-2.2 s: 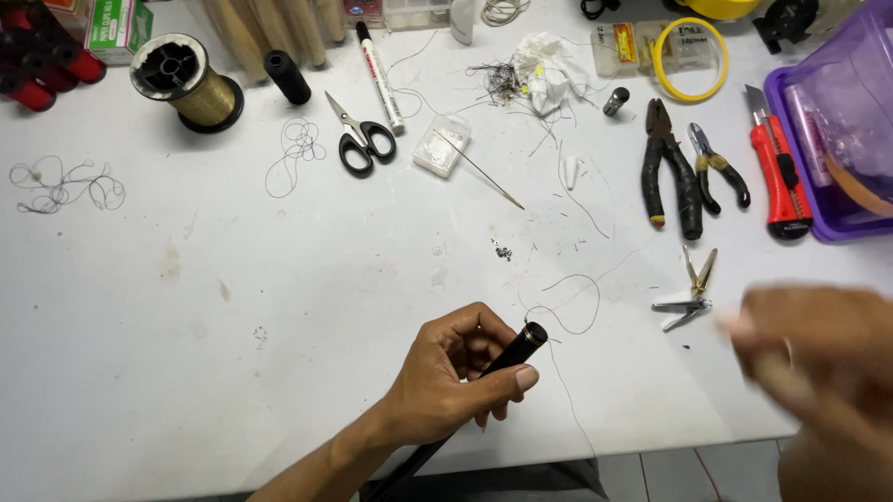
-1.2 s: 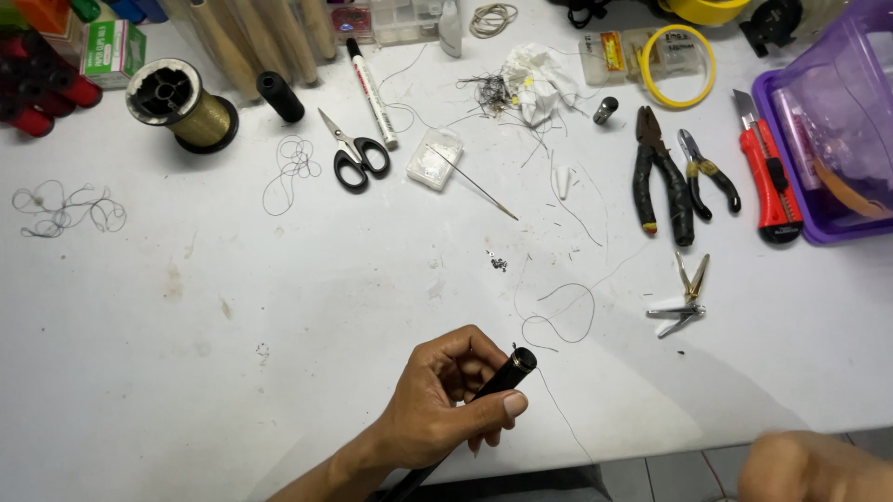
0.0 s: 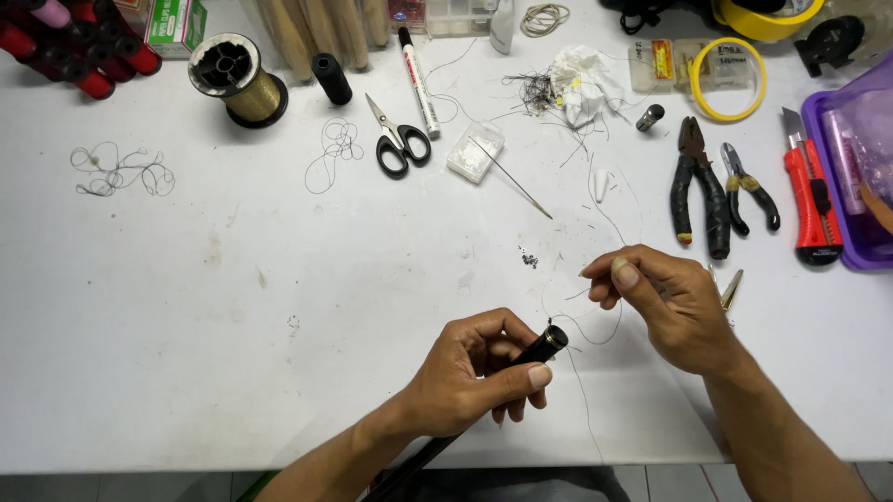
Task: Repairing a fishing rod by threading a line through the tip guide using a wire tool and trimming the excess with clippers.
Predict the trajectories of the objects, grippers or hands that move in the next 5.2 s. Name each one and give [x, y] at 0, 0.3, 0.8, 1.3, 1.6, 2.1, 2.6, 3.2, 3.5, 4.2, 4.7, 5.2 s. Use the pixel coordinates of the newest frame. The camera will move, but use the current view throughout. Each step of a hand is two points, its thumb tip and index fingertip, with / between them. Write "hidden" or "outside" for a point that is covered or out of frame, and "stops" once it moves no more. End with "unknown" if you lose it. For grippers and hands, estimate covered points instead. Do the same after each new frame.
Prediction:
black fishing rod section: [530, 358] [532, 360] [527, 359] [526, 361] [527, 361] [527, 364] [528, 364] [532, 367] [531, 366] [535, 367] [522, 392] [534, 370]
left hand: [547, 372]/[535, 365] [550, 377]/[536, 364] [547, 376]/[538, 352] [549, 376]/[538, 357] [550, 376]/[537, 358] [551, 381]/[539, 361] [548, 382]/[539, 361] [551, 383]/[542, 362] [552, 383]/[543, 364] [552, 382]/[546, 368] [562, 350]/[536, 369] [584, 390]/[566, 352]
right hand: [618, 269]/[587, 276] [622, 270]/[591, 274] [671, 248]/[649, 242] [685, 229]/[677, 237] [680, 237]/[665, 250] [637, 247]/[683, 174] [584, 252]/[644, 188] [573, 188]/[634, 124] [624, 146]/[739, 77] [709, 324]/[703, 301] [698, 344]/[693, 328] [695, 349]/[704, 331]

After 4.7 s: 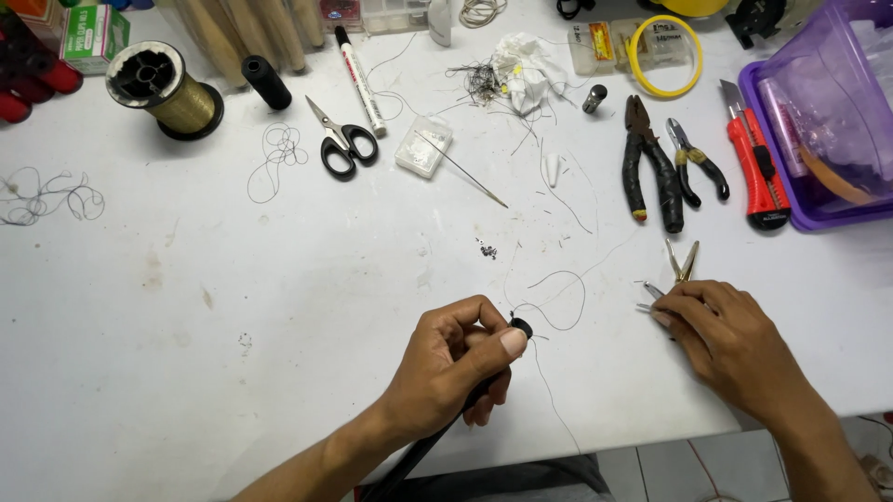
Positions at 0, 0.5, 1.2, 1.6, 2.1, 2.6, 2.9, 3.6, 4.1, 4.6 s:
black fishing rod section: [483, 383] [495, 359] [502, 352] [507, 353] [507, 354] [514, 354] stops
gold nail clippers: [684, 265] [684, 265] [687, 257] [685, 310] [696, 234] [650, 241] [620, 324] [600, 365] [592, 371] [589, 369]
left hand: [519, 334]/[497, 358] [546, 374]/[527, 337] [553, 357]/[545, 357] [555, 361]/[545, 328] [555, 364]/[552, 305] [562, 361]/[538, 339] [563, 357]/[553, 361] [563, 371]/[557, 375] stops
right hand: [666, 318]/[659, 302] [663, 323]/[671, 304] [685, 276]/[686, 280] [680, 331]/[831, 278] [715, 245]/[848, 174] [664, 275]/[662, 252] [628, 357]/[692, 302] [595, 405]/[652, 377] [588, 411]/[652, 386] [583, 412]/[646, 384]

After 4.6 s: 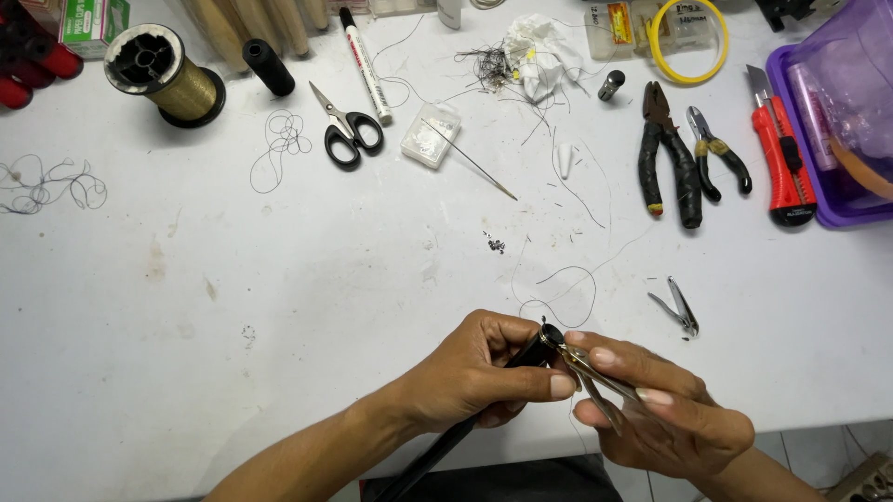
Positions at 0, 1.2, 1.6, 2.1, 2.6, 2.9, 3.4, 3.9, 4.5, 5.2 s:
black fishing rod section: [525, 357] [526, 358] [528, 358] [526, 359] [520, 361] [512, 360] [509, 358] [503, 358] [504, 360] [512, 365]
gold nail clippers: [597, 376] [598, 380] [598, 380] [596, 380] [660, 332] [722, 283] [724, 302] stops
length of thin black thread: [571, 418] [570, 422] [574, 421] [575, 425] [572, 426] [557, 431] [542, 431] [552, 409] [870, 282] [731, 266]
left hand: [569, 385]/[566, 384] [574, 386]/[565, 389] [576, 386]/[567, 389] [576, 389]/[569, 390] [576, 387]/[563, 395] [570, 381]/[560, 393] [561, 368]/[552, 381] [555, 359]/[544, 379] [561, 371]/[531, 361] [549, 368]/[543, 350]
right hand: [590, 418]/[657, 394] [589, 415]/[652, 397] [593, 414]/[653, 397] [594, 414]/[651, 396] [658, 360]/[723, 319] [708, 273]/[733, 280] [839, 244]/[839, 201] [598, 395]/[553, 402] [866, 207]/[857, 223] [604, 340]/[688, 284]

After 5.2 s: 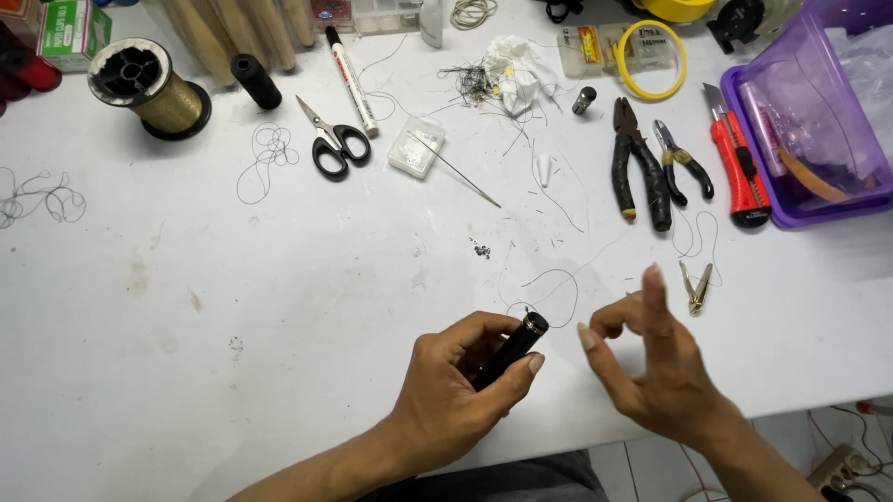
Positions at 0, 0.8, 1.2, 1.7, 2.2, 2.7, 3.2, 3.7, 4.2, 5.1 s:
black fishing rod section: [502, 360] [501, 365] [511, 371] [520, 356] [527, 346] stops
gold nail clippers: [696, 290] [694, 284] [701, 295] [714, 303] [700, 319] [618, 388] [592, 381] stops
left hand: [538, 360]/[531, 344] [531, 367]/[508, 309] [547, 369]/[523, 320] [512, 345]/[517, 339] [519, 357]/[537, 330] [545, 349]/[562, 357] [547, 355]/[567, 349] [545, 355]/[566, 348] [545, 357]/[565, 344] [546, 357]/[562, 340]
right hand: [586, 335]/[660, 275] [685, 291]/[707, 283] [700, 308]/[732, 293] [728, 298]/[719, 307] [715, 335]/[703, 328] [603, 420]/[675, 403] [573, 416]/[636, 401] [570, 415]/[635, 399] [573, 410]/[635, 398] [579, 403]/[630, 391]

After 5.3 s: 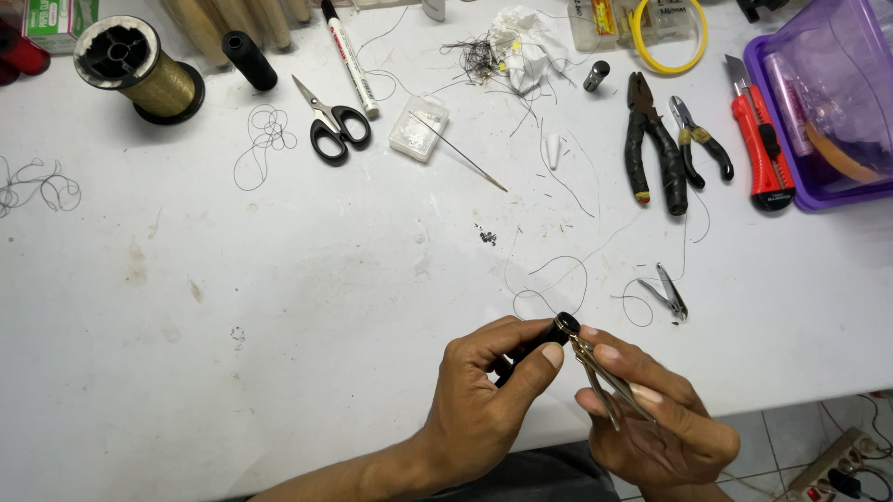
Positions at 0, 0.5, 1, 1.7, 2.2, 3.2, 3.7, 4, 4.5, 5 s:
gold nail clippers: [600, 372] [659, 348] [614, 340] [612, 340] [612, 339] [607, 320] stops
left hand: [555, 349]/[574, 333] [553, 349]/[569, 331] [560, 346]/[572, 360] stops
right hand: [590, 399]/[646, 390] [633, 371]/[720, 368] [604, 317]/[620, 315] [604, 314]/[621, 317] [605, 314]/[622, 316] [593, 317]/[613, 320] stops

